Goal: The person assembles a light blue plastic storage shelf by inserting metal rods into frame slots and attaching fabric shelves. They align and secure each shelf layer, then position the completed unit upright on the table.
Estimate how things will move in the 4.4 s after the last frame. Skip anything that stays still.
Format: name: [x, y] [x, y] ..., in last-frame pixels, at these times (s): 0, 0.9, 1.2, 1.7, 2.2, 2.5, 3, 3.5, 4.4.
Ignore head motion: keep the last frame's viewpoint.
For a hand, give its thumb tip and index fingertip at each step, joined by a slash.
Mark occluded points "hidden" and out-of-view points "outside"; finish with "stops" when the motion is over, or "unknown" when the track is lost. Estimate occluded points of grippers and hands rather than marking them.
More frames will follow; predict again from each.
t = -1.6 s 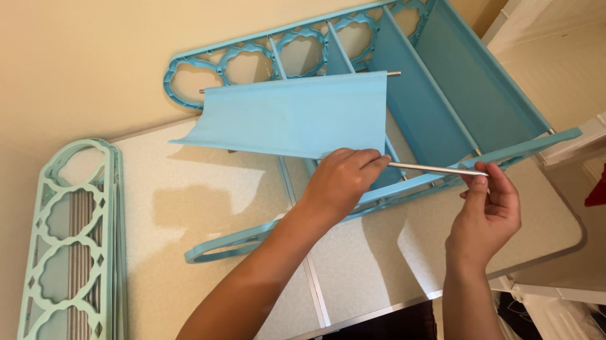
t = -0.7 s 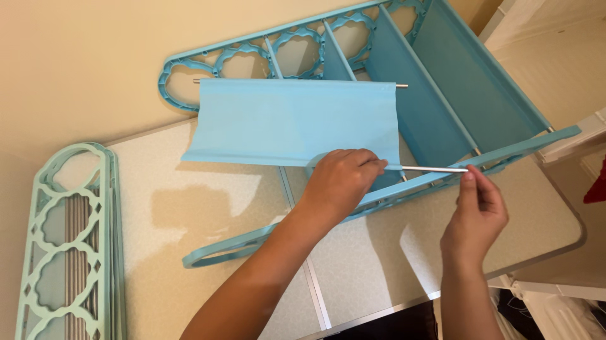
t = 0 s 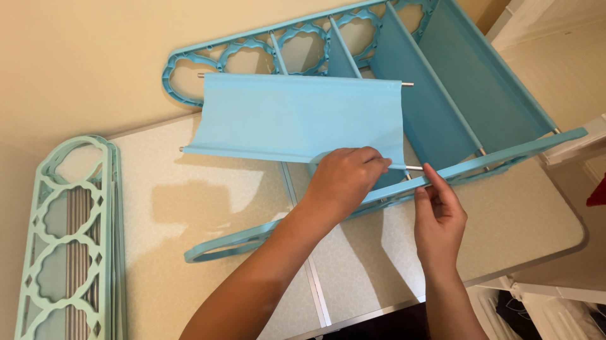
light blue fabric shelf: [301, 118] [299, 120] [298, 120] [293, 116] [297, 119] [307, 123] [309, 164] [298, 166] [290, 171]
thin metal rod: [302, 159] [293, 157] [292, 159] [289, 154] [290, 157] [294, 157] [267, 178] [265, 186] [260, 188]
left hand: [378, 170]/[386, 163] [381, 170]/[384, 164] [388, 174]/[385, 164] [378, 163]/[383, 159] [357, 179]/[361, 162] [280, 177]/[274, 161] [274, 180]/[279, 165] [268, 181]/[273, 180] [265, 184]/[272, 179]
right hand: [418, 190]/[424, 166] [415, 191]/[417, 165] [422, 184]/[430, 158] [397, 164]/[399, 149] [397, 163]/[396, 155] [386, 181]/[388, 173] [308, 230]/[309, 219] [285, 257]/[284, 231] [320, 158]/[332, 129]

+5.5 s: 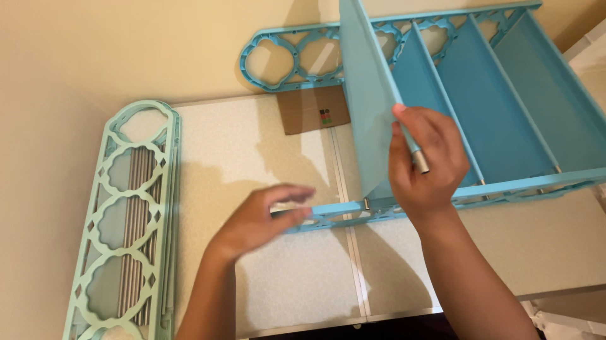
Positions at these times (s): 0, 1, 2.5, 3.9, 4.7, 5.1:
light blue fabric shelf: [367, 104] [267, 116] [317, 129] [311, 128] stops
left hand: [311, 215]/[310, 195] [279, 174]/[281, 157] [320, 140]/[305, 103] [318, 135]/[303, 103] stops
right hand: [400, 124]/[400, 110] [310, 159]/[290, 153] [323, 248]/[312, 195] [322, 236]/[316, 196] stops

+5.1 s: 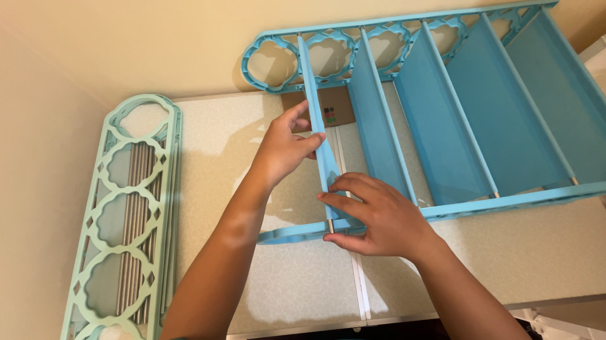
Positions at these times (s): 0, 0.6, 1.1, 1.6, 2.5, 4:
left hand: [322, 135]/[309, 101] [322, 134]/[309, 101] [323, 136]/[309, 101] [323, 136]/[309, 102] [320, 134]/[308, 100] [335, 220]/[330, 208]
right hand: [326, 241]/[322, 200] [325, 240]/[323, 200] [326, 240]/[322, 200] [325, 241]/[323, 200] [324, 241]/[321, 198] [337, 228]/[336, 202]

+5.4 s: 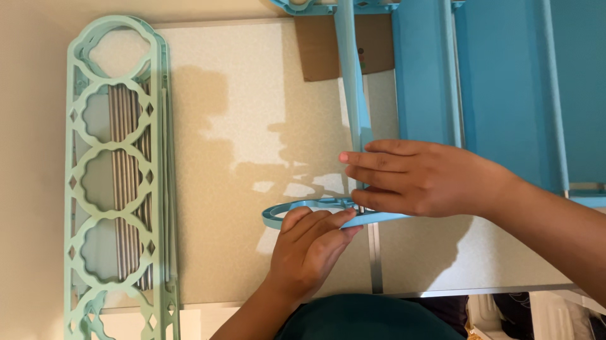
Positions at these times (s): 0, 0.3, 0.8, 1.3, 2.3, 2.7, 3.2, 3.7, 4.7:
light blue fabric shelf: [351, 80] [351, 84] [351, 91] [350, 92] [346, 94] [346, 97] [346, 87] stops
light blue plastic side frame: [521, 205] [514, 198] [516, 184] [514, 184] [517, 193] [510, 189] [526, 206] [521, 224] [521, 225]
left hand: [356, 231]/[346, 231] [359, 226]/[341, 231] [357, 223]/[333, 239] [359, 223]/[325, 243] [361, 225]/[326, 242] [361, 224]/[326, 239] [358, 228]/[346, 214] [354, 237]/[355, 224] [356, 234]/[356, 221]
right hand: [382, 197]/[358, 190] [380, 197]/[352, 188] [376, 195]/[353, 186] [371, 193]/[357, 186] [374, 199]/[355, 191] [375, 200]/[355, 190] [398, 196]/[375, 170] [370, 239]/[374, 217] [369, 234]/[373, 217]

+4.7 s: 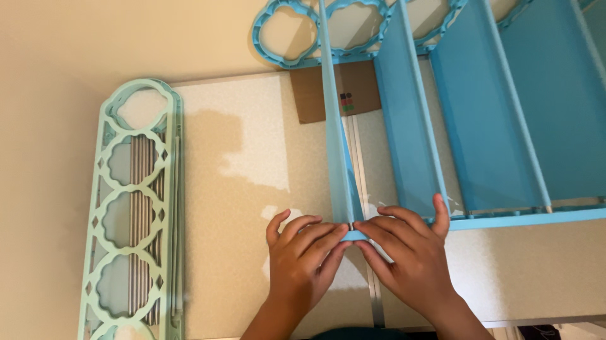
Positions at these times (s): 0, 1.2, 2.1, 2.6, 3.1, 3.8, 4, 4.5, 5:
light blue plastic side frame: [494, 221] [493, 219] [492, 208] [497, 211] [504, 211] [505, 210] [505, 211] [500, 208] [494, 213]
left hand: [346, 242]/[343, 228] [348, 241]/[347, 224] [302, 239]/[267, 213] [301, 239]/[276, 215] [303, 239]/[279, 215] stops
right hand: [360, 242]/[360, 225] [359, 240]/[360, 225] [375, 244]/[371, 225] [361, 206]/[368, 181] [359, 198]/[356, 188] [358, 209]/[353, 164] [354, 207]/[348, 165] [349, 208]/[349, 163] [353, 203]/[354, 165]

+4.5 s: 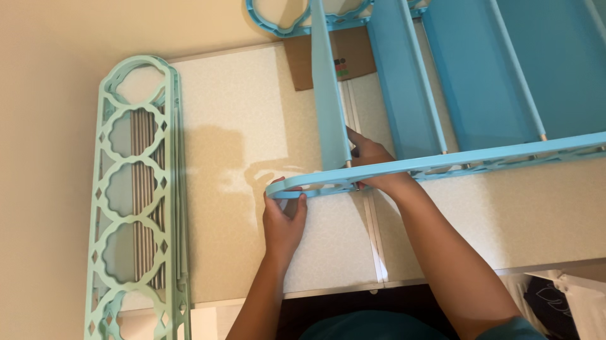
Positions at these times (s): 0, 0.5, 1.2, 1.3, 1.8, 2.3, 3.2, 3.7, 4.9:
light blue plastic side frame: [488, 158] [481, 163] [478, 163] [478, 163] [480, 159] [474, 161] [471, 160] [475, 159] [493, 160]
left hand: [303, 197]/[282, 180] [302, 198]/[279, 180] [300, 213]/[273, 213] [321, 226]/[302, 226] [360, 202]/[328, 170] [355, 196]/[345, 171] [353, 193]/[349, 178] [344, 192]/[345, 172] [251, 171]/[279, 164]
right hand: [343, 164]/[342, 124] [347, 161]/[348, 127] [348, 162]/[344, 134] [348, 163]/[343, 135] [349, 163]/[347, 136] [362, 198]/[348, 173] [357, 196]/[352, 181] [350, 199]/[352, 176] [367, 183]/[369, 162]

